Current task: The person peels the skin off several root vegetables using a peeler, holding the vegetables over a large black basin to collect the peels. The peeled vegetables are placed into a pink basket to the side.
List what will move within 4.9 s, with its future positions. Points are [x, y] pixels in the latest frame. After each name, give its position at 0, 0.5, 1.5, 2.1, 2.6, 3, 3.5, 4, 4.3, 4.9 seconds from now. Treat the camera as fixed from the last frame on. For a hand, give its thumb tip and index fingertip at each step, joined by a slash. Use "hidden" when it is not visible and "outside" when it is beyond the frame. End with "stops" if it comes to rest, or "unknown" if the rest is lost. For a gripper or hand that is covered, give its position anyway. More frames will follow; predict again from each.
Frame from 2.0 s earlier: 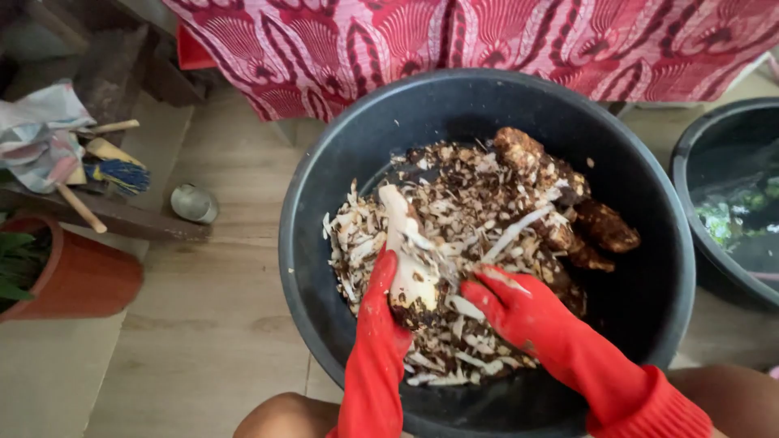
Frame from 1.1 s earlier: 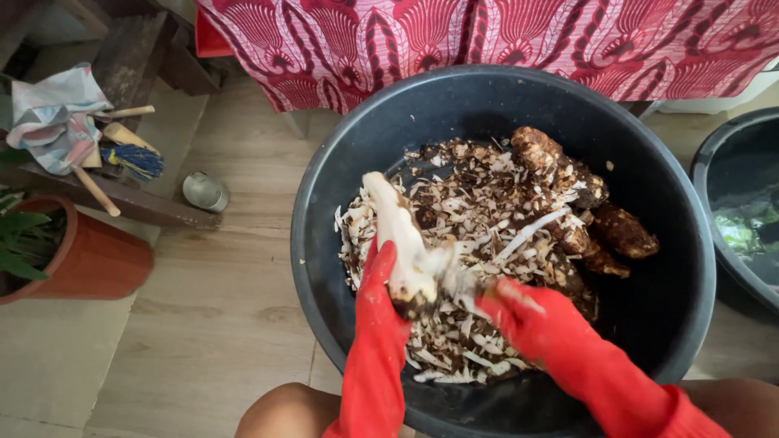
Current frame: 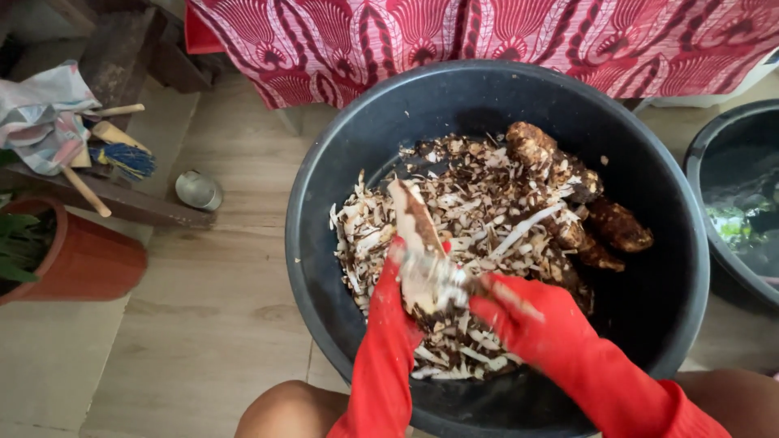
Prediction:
white partly peeled root vegetable: [417, 248] [453, 269] [461, 277] [452, 283] [469, 284] [446, 280] [423, 259] [430, 267] [458, 284] [466, 291]
metal peeler with yellow handle: [453, 280] [491, 231] [477, 225] [473, 232] [489, 213] [501, 213] [443, 289] [450, 276] [479, 219] [497, 207]
left hand: [396, 243]/[435, 242] [441, 263]/[443, 236] [456, 295]/[453, 245] [455, 308]/[439, 257] [468, 308]/[459, 250] [426, 291]/[438, 254] [390, 274]/[439, 281] [376, 307]/[404, 272] [445, 284]/[450, 248] [451, 298]/[456, 251]
right hand: [479, 310]/[484, 279] [505, 253]/[516, 256] [509, 254]/[498, 245] [494, 257]/[492, 259] [508, 245]/[507, 245] [514, 240]/[516, 242] [467, 316]/[464, 291] [475, 305]/[474, 279] [499, 250]/[501, 250] [510, 238]/[525, 223]

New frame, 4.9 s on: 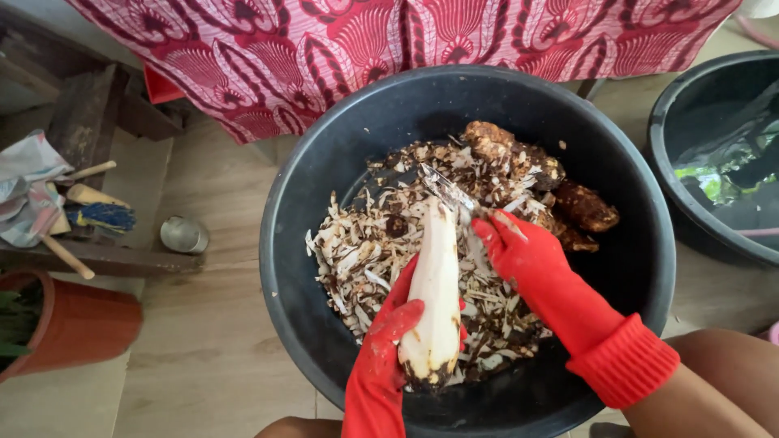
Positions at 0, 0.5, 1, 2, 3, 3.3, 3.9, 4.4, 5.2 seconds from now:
white partly peeled root vegetable: [435, 292] [423, 283] [435, 298] [397, 273] [391, 277] [402, 275] [391, 278] [383, 272] [417, 282]
metal peeler with yellow handle: [463, 202] [457, 217] [449, 226] [424, 274] [443, 241] [430, 256] [443, 240] [415, 322] [443, 233]
left hand: [419, 303]/[423, 253] [419, 302]/[417, 250] [431, 325]/[428, 258] [370, 297]/[409, 286] [369, 272]/[397, 267] [397, 260]/[429, 297] [364, 273]/[413, 264] [356, 265]/[401, 261] [390, 282]/[420, 299]
right hand: [479, 231]/[494, 213] [473, 248]/[476, 242] [480, 248]/[482, 233] [447, 291]/[452, 277] [465, 268]/[472, 260] [455, 275]/[461, 259] [465, 268]/[470, 251] [438, 335]/[441, 311] [460, 263]/[469, 248]

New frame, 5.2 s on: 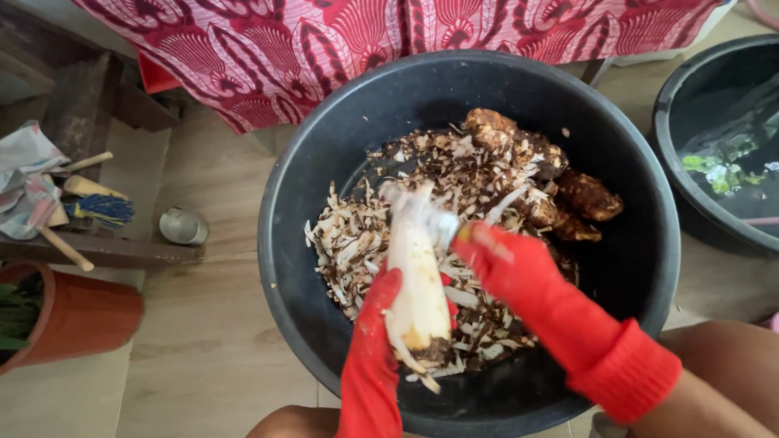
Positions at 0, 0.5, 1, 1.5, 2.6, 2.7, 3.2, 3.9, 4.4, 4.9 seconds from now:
white partly peeled root vegetable: [417, 275] [412, 281] [400, 283] [433, 330] [420, 312] [414, 305] [425, 306] [412, 281] [438, 275] [445, 313]
metal peeler with yellow handle: [443, 226] [457, 222] [469, 238] [444, 215] [446, 232] [430, 257] [456, 212] [429, 264] [464, 217] [470, 267]
left hand: [390, 276]/[420, 292] [408, 291]/[403, 250] [342, 268]/[406, 250] [447, 296]/[420, 242] [452, 285]/[399, 229] [453, 278]/[394, 238] [463, 305]/[412, 230] [445, 290]/[402, 232] [456, 296]/[415, 230] [442, 272]/[418, 240]
right hand: [460, 256]/[469, 240] [477, 237]/[481, 249] [478, 238]/[455, 252] [462, 244]/[468, 229] [470, 258]/[476, 238] [452, 276]/[457, 256] [474, 241]/[484, 222] [452, 281]/[460, 260] [475, 238]/[489, 228] [460, 252]/[453, 265]

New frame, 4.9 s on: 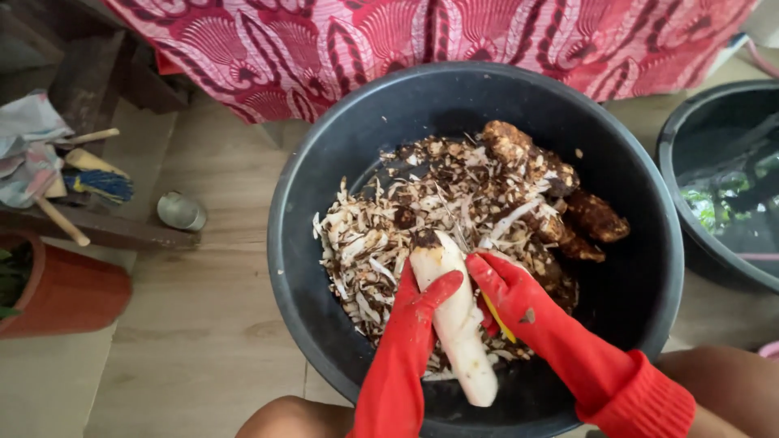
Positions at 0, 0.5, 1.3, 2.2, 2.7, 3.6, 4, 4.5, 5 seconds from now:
white partly peeled root vegetable: [454, 316] [439, 325] [436, 316] [422, 312] [437, 307] [429, 317] [434, 321] [440, 328] [428, 311]
metal peeler with yellow handle: [480, 274] [456, 245] [465, 226] [448, 262] [466, 232] [441, 266] [464, 231] stops
left hand: [456, 275]/[430, 243] [466, 314]/[433, 244] [470, 318]/[443, 233] [449, 293]/[396, 233] [467, 306]/[429, 228] [450, 290]/[414, 232] [455, 302]/[428, 234] [462, 323]/[448, 242] [451, 309]/[440, 248]
right hand: [472, 258]/[462, 271] [478, 277]/[480, 253] [481, 258]/[486, 247] [470, 284]/[470, 261] [482, 251]/[486, 247] [466, 284]/[465, 256] [486, 259]/[489, 236] [486, 249]/[489, 232] [477, 259]/[477, 240]

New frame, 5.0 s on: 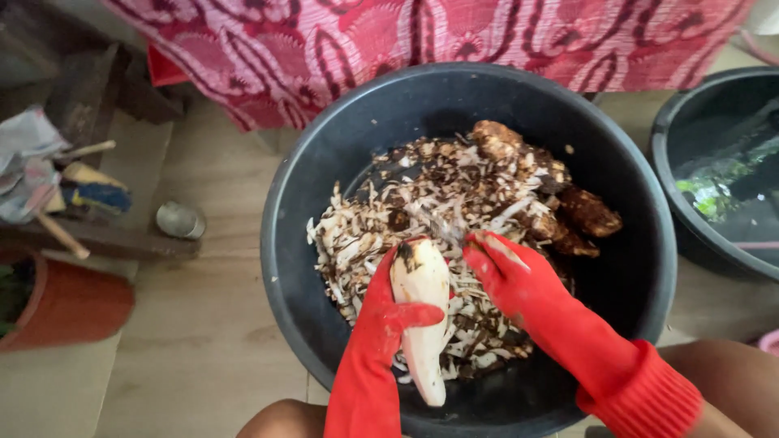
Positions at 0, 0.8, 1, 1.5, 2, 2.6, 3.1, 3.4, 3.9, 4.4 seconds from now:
white partly peeled root vegetable: [421, 319] [422, 323] [437, 325] [432, 306] [431, 294] [439, 312] [444, 318] [416, 320] [420, 312] [419, 308]
metal peeler with yellow handle: [453, 232] [433, 252] [463, 224] [456, 232] [453, 230] [446, 258] [459, 253] [441, 269] [444, 257] [444, 253]
left hand: [442, 316]/[431, 255] [448, 304]/[419, 249] [465, 330]/[443, 247] [470, 315]/[429, 248] [466, 306]/[429, 249] [420, 258]/[393, 237] [451, 289]/[413, 240] [439, 302]/[393, 236] [439, 290]/[400, 237] [442, 294]/[405, 237]
right hand: [470, 265]/[470, 245] [452, 271]/[454, 250] [475, 245]/[483, 230] [468, 257]/[476, 237] [475, 257]/[481, 240] [458, 271]/[445, 274] [464, 266]/[457, 268] [464, 293]/[466, 266] [466, 280]/[469, 257] [469, 279]/[471, 257]

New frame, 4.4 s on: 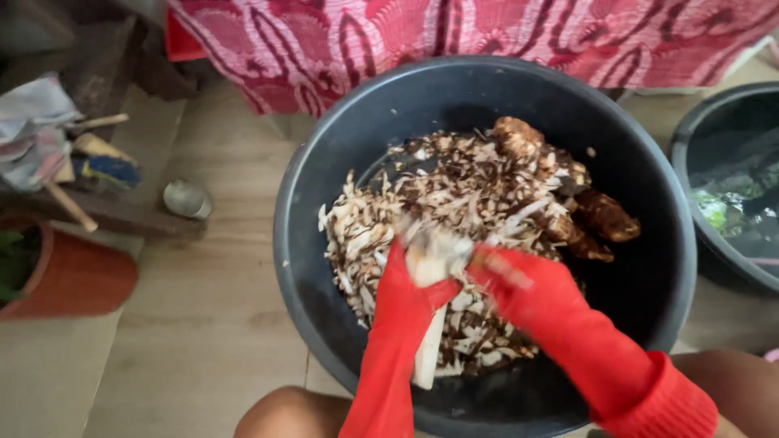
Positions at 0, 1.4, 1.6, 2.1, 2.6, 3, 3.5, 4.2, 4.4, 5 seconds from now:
white partly peeled root vegetable: [430, 304] [439, 297] [445, 304] [432, 310] [452, 324] [428, 311] [426, 309] [435, 278] [437, 281] [440, 307]
metal peeler with yellow handle: [455, 249] hidden [474, 274] [449, 260] [473, 236] [444, 265] [444, 269] [453, 238] [464, 225] [448, 246]
left hand: [454, 291]/[418, 231] [447, 269]/[407, 230] [447, 267]/[419, 238] [450, 290]/[407, 233] [484, 331]/[447, 246] [462, 297]/[420, 243] [459, 295]/[412, 242] [462, 300]/[427, 248] [477, 296]/[430, 237] [454, 277]/[404, 232]
right hand: [480, 278]/[482, 255] [470, 263]/[463, 264] [472, 262]/[463, 284] [470, 285]/[473, 256] [483, 251]/[492, 233] [469, 284]/[467, 262] [463, 284]/[470, 270] [478, 275]/[478, 251] [479, 253]/[487, 237] [468, 266]/[468, 253]

